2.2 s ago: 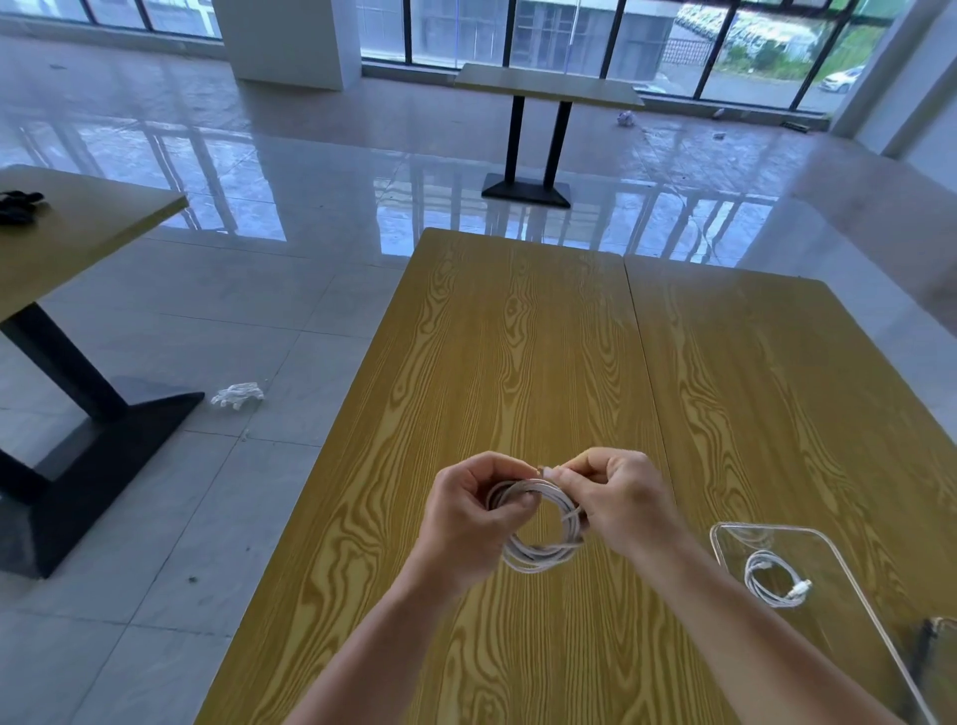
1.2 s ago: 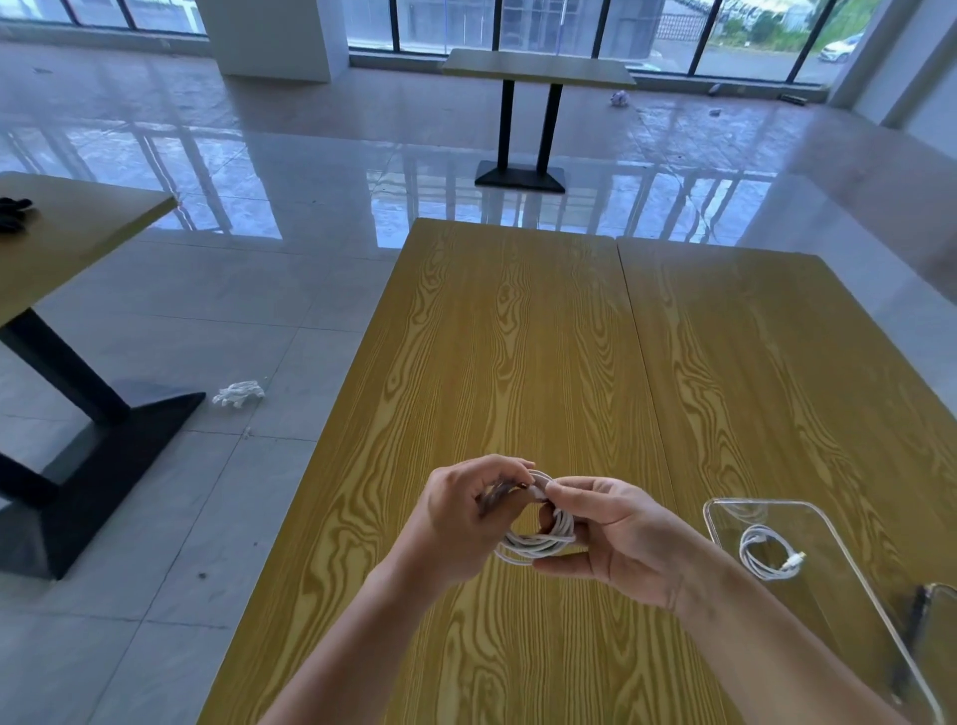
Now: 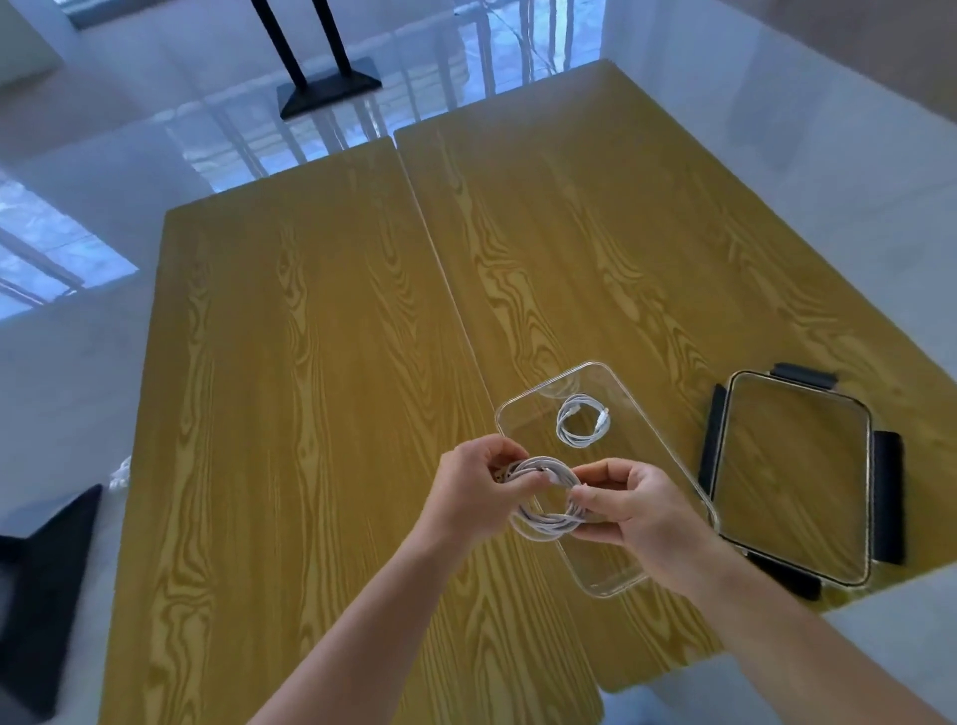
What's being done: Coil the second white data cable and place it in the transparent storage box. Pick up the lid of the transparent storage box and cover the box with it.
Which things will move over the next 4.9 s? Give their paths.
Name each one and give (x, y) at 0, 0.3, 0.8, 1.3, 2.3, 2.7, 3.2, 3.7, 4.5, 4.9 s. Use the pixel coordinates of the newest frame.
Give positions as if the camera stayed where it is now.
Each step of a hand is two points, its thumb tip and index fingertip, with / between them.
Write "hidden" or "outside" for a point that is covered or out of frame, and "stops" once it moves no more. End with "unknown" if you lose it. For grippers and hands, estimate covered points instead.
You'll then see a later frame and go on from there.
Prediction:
coiled white data cable: (543, 498) (595, 503) (594, 518) (590, 526) stops
transparent lid with black latches: (794, 477) (794, 477) (794, 477) (794, 477) (794, 477) (794, 477) (794, 477) (795, 472) (796, 393) (677, 384)
left hand: (549, 475)/(533, 470) (597, 479)/(591, 473) (571, 488)/(582, 496) (565, 490)/(584, 497) (573, 413)/(590, 423) (638, 391)/(654, 401) (735, 398)/(722, 400) (717, 429)/(727, 429) (688, 383)/(695, 376) (584, 385)/(579, 376)
right hand: (568, 493)/(567, 485) (617, 502)/(616, 489) (619, 508)/(612, 500) (620, 508)/(607, 501) (733, 456)/(711, 452) (896, 490)/(864, 483) (938, 508)/(927, 503) (880, 513)/(880, 517) (899, 392)/(908, 398) (756, 369)/(762, 370)

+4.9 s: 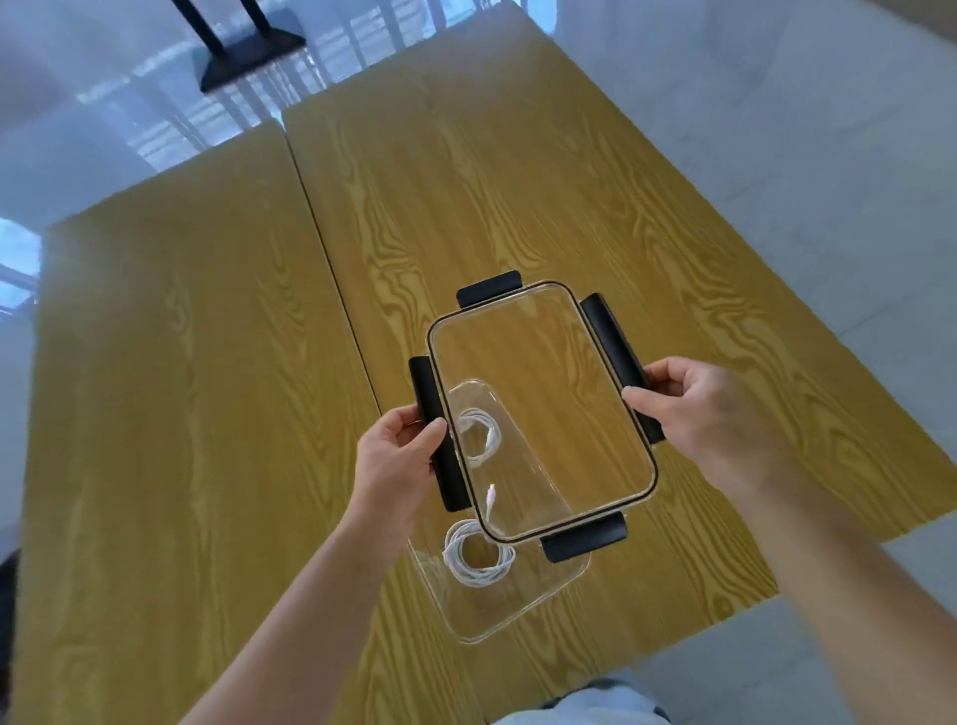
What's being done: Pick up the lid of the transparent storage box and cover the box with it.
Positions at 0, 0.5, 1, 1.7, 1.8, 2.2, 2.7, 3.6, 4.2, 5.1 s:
transparent lid with black latches: (540, 411) (464, 481) (471, 503) (475, 508) (476, 506) (478, 505) (477, 506) (471, 511) (471, 511) (474, 501)
left hand: (441, 420)/(437, 409) (379, 516)/(371, 505) (390, 540)/(385, 527) (396, 544)/(392, 532) (398, 544)/(392, 531) (400, 540)/(395, 529) (405, 530)/(394, 522) (393, 499)/(378, 471) (431, 427)/(425, 390) (423, 390)/(443, 389)
right hand: (622, 388)/(629, 389) (545, 436)/(544, 446) (550, 459)/(548, 466) (554, 467)/(552, 476) (555, 465)/(552, 474) (558, 465)/(557, 472) (539, 474)/(546, 445) (574, 508)/(575, 475) (578, 611)/(582, 597) (546, 591)/(553, 589)

